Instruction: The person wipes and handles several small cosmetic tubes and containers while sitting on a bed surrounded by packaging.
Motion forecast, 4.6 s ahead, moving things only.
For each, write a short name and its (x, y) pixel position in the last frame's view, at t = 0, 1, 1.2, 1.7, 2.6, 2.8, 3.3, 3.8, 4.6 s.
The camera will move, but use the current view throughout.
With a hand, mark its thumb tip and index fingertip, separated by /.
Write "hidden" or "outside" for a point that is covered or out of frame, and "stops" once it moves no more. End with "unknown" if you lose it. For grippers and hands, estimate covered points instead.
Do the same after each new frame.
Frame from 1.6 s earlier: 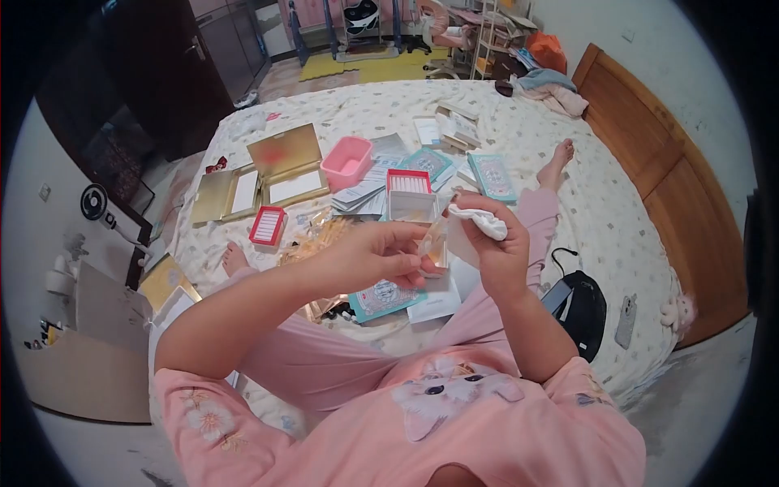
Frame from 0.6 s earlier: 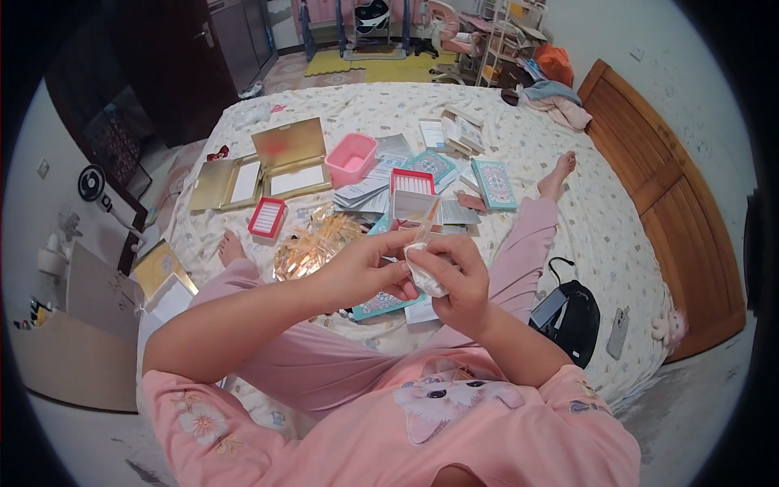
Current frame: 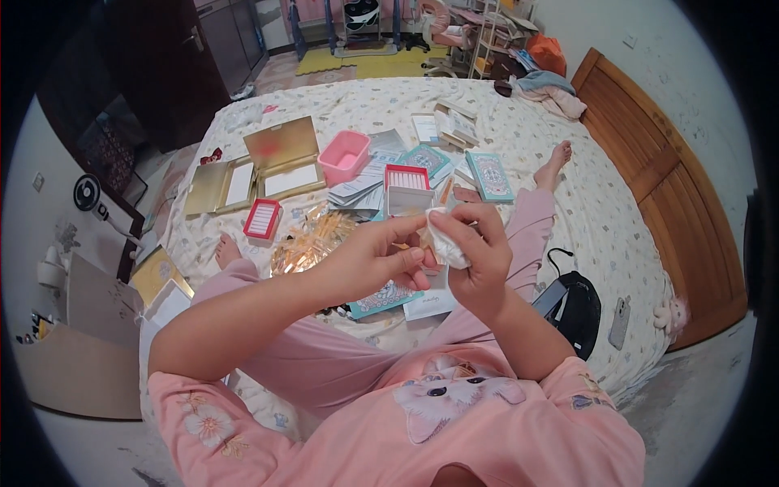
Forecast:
crumpled white tissue: (446, 242) (451, 237) (442, 247) (496, 206) (472, 206) (463, 224) (460, 227) (455, 242) (458, 249)
small clear tube of amber serum: (439, 205) (445, 199) (447, 199) (442, 214) (436, 213) (435, 223) (442, 202) (427, 225) (443, 209)
left hand: (420, 253)/(437, 216) (417, 243)/(435, 198) (419, 241)/(437, 197) (424, 243)/(444, 199) (421, 235)/(445, 205) (422, 243)/(447, 210) (421, 234)/(446, 206) (426, 229)/(441, 185) (424, 245)/(441, 203)
right hand: (442, 246)/(437, 218) (444, 237)/(442, 209) (436, 252)/(434, 222) (471, 202)/(474, 180) (474, 205)/(461, 173) (461, 221)/(452, 190) (453, 226)/(448, 197) (443, 238)/(433, 214) (446, 243)/(439, 217)

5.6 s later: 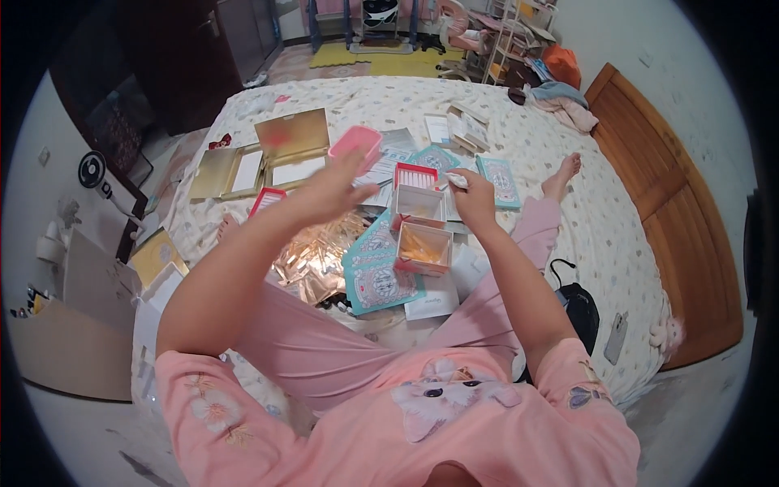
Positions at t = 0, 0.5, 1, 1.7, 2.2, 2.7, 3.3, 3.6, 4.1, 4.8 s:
crumpled white tissue: (456, 180) (536, 234) (576, 273) (536, 256) (506, 286) (502, 288) (500, 283) (512, 238) (504, 216) (450, 252)
small clear tube of amber serum: hidden hidden hidden hidden (183, 249) (225, 215) (322, 153) (392, 179) (445, 209) (451, 213)
thin pink stick tool: hidden hidden hidden hidden hidden hidden hidden hidden (403, 207) (413, 222)
left hand: (378, 189)/(370, 150) (217, 222)/(228, 224) (198, 291)/(196, 306) (288, 291)/(287, 289) (215, 268)/(188, 243) (308, 256)/(308, 234) (325, 160)/(316, 166) (394, 173)/(401, 180) (424, 220)/(425, 218) (432, 239)/(436, 229)
right hand: (449, 183)/(448, 173) (530, 238)/(526, 226) (582, 264)/(583, 256) (528, 253)/(529, 242) (502, 280)/(503, 271) (499, 283)/(500, 274) (497, 277)/(497, 268) (501, 232)/(501, 216) (497, 203)/(496, 186) (444, 251)/(443, 220)

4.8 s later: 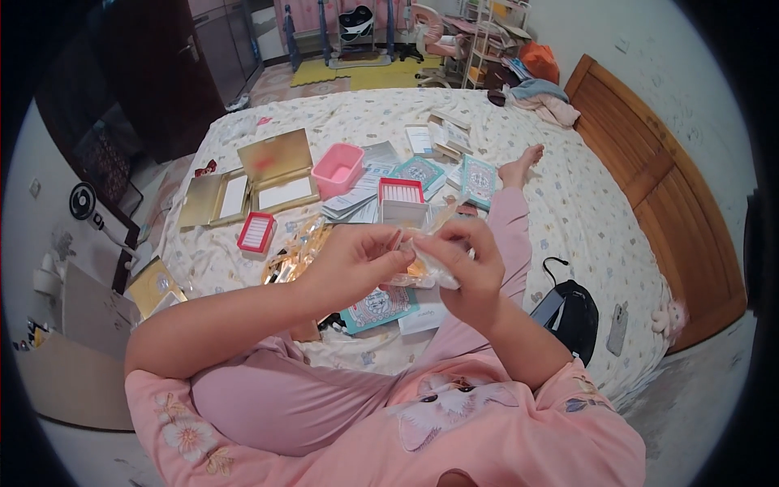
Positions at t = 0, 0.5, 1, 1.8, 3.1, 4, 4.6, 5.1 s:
crumpled white tissue: (433, 268) (422, 274) (460, 226) (469, 215) (461, 236) (476, 228) (471, 229) (459, 237)
small clear tube of amber serum: (432, 228) (433, 222) (419, 224) (419, 229) (408, 232) (419, 235) (424, 229) (420, 235)
small clear tube of amber serum: hidden hidden hidden hidden (380, 261) (398, 286) (394, 290) (391, 291)
thin pink stick tool: (394, 240) (394, 238) (388, 236) (388, 238) (379, 225) (387, 245) stops
left hand: (414, 256)/(418, 245) (414, 253)/(420, 239) (411, 251)/(416, 236) (408, 256)/(413, 245) (400, 237)/(413, 223) (412, 257)/(422, 240) (412, 261)/(426, 243) (409, 259)/(421, 251)
right hand: (429, 266)/(423, 236) (420, 274)/(410, 245) (458, 224)/(448, 195) (468, 214)/(462, 193) (450, 232)/(450, 206) (456, 224)/(460, 208) (455, 234)/(455, 205) (452, 236)/(448, 210)

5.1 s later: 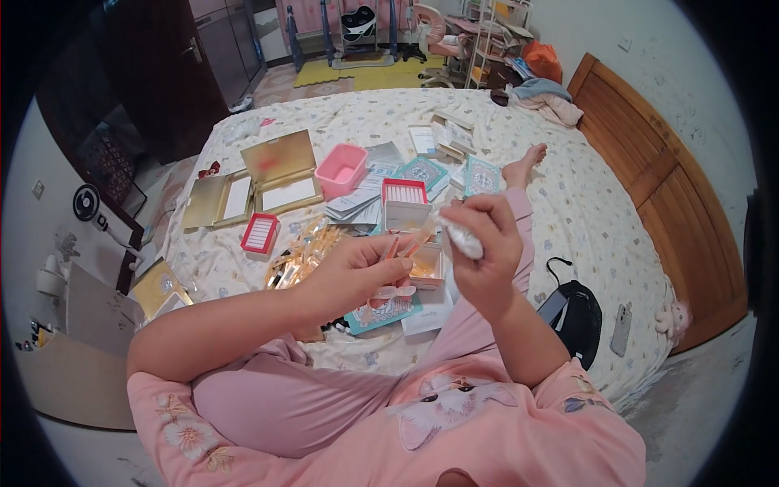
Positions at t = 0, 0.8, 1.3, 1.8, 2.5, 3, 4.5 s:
crumpled white tissue: (461, 239) (467, 227) (427, 267) (476, 242) (424, 284) (424, 286) (466, 276)
left hand: (412, 261)/(423, 253) (411, 262)/(421, 261) (403, 255)/(415, 253) (410, 260)/(421, 264) (409, 257)/(419, 241) stops
right hand: (455, 237)/(450, 211) (464, 225)/(457, 204) (429, 274)/(420, 247) (453, 238)/(457, 220) (429, 290)/(416, 262) (429, 287)/(413, 261) (454, 275)/(454, 251)

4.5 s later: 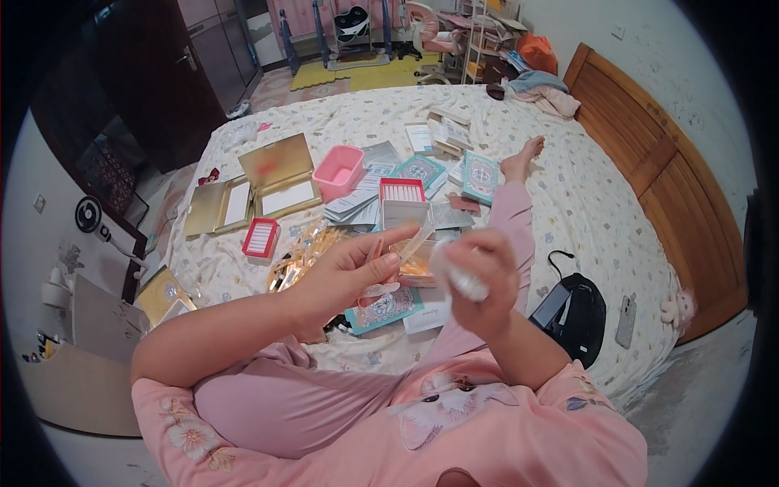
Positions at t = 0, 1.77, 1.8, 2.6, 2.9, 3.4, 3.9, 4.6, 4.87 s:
crumpled white tissue: (460, 274) (429, 225) (428, 227) (454, 262) (471, 244) (435, 264) (450, 245) (432, 269) (453, 239)
small clear tube of amber serum: (416, 241) (418, 213) (409, 222) (409, 222) hidden hidden hidden hidden hidden
small clear tube of amber serum: (380, 290) (378, 298) (380, 298) (407, 252) (417, 252) (410, 257) (415, 247) stops
thin pink stick tool: (376, 251) (369, 273) (370, 271) (365, 254) (380, 260) stops
left hand: (400, 256)/(413, 235) (389, 283)/(395, 277) (389, 282)/(394, 277) (390, 256)/(400, 257) (406, 271)/(418, 260) (402, 274)/(415, 239) stops
right hand: (449, 273)/(446, 249) (432, 217)/(431, 208) (429, 213)/(427, 204) (450, 251)/(444, 236) (468, 231)/(468, 212) (431, 269)/(421, 238) (441, 248)/(435, 214) (428, 278)/(415, 244) (439, 246)/(437, 210)

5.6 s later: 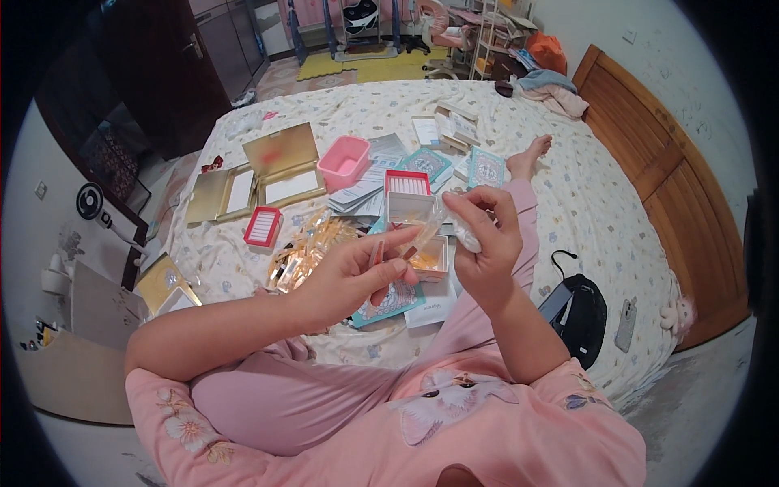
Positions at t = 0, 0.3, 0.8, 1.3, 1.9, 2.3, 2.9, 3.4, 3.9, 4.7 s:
crumpled white tissue: (463, 226) (437, 264) (465, 238) (426, 275) (463, 247) (450, 255) (461, 239) (462, 241) (418, 292) (459, 193)
small clear tube of amber serum: (424, 235) (417, 245) (419, 242) (429, 233) (419, 247) (420, 257) (422, 248) (421, 248) (424, 243) (433, 189)
thin pink stick tool: (377, 254) (376, 257) (375, 255) (377, 257) (386, 258) (398, 273) (395, 268) (394, 266) (384, 262) (372, 256)
left hand: (404, 263)/(418, 229) (400, 264)/(416, 230) (401, 258)/(420, 233) (402, 264)/(420, 238) (404, 271)/(420, 233) (406, 283)/(428, 258) (401, 276)/(430, 239) (402, 276)/(428, 241) (398, 272)/(424, 243) (390, 271)/(395, 245)
right hand: (454, 233)/(452, 197) (432, 274)/(422, 234) (446, 238)/(450, 202) (428, 289)/(411, 254) (442, 247)/(441, 214) (432, 272)/(429, 236) (452, 237)/(452, 218) (452, 244)/(450, 218) (424, 298)/(406, 277) (448, 195)/(449, 183)

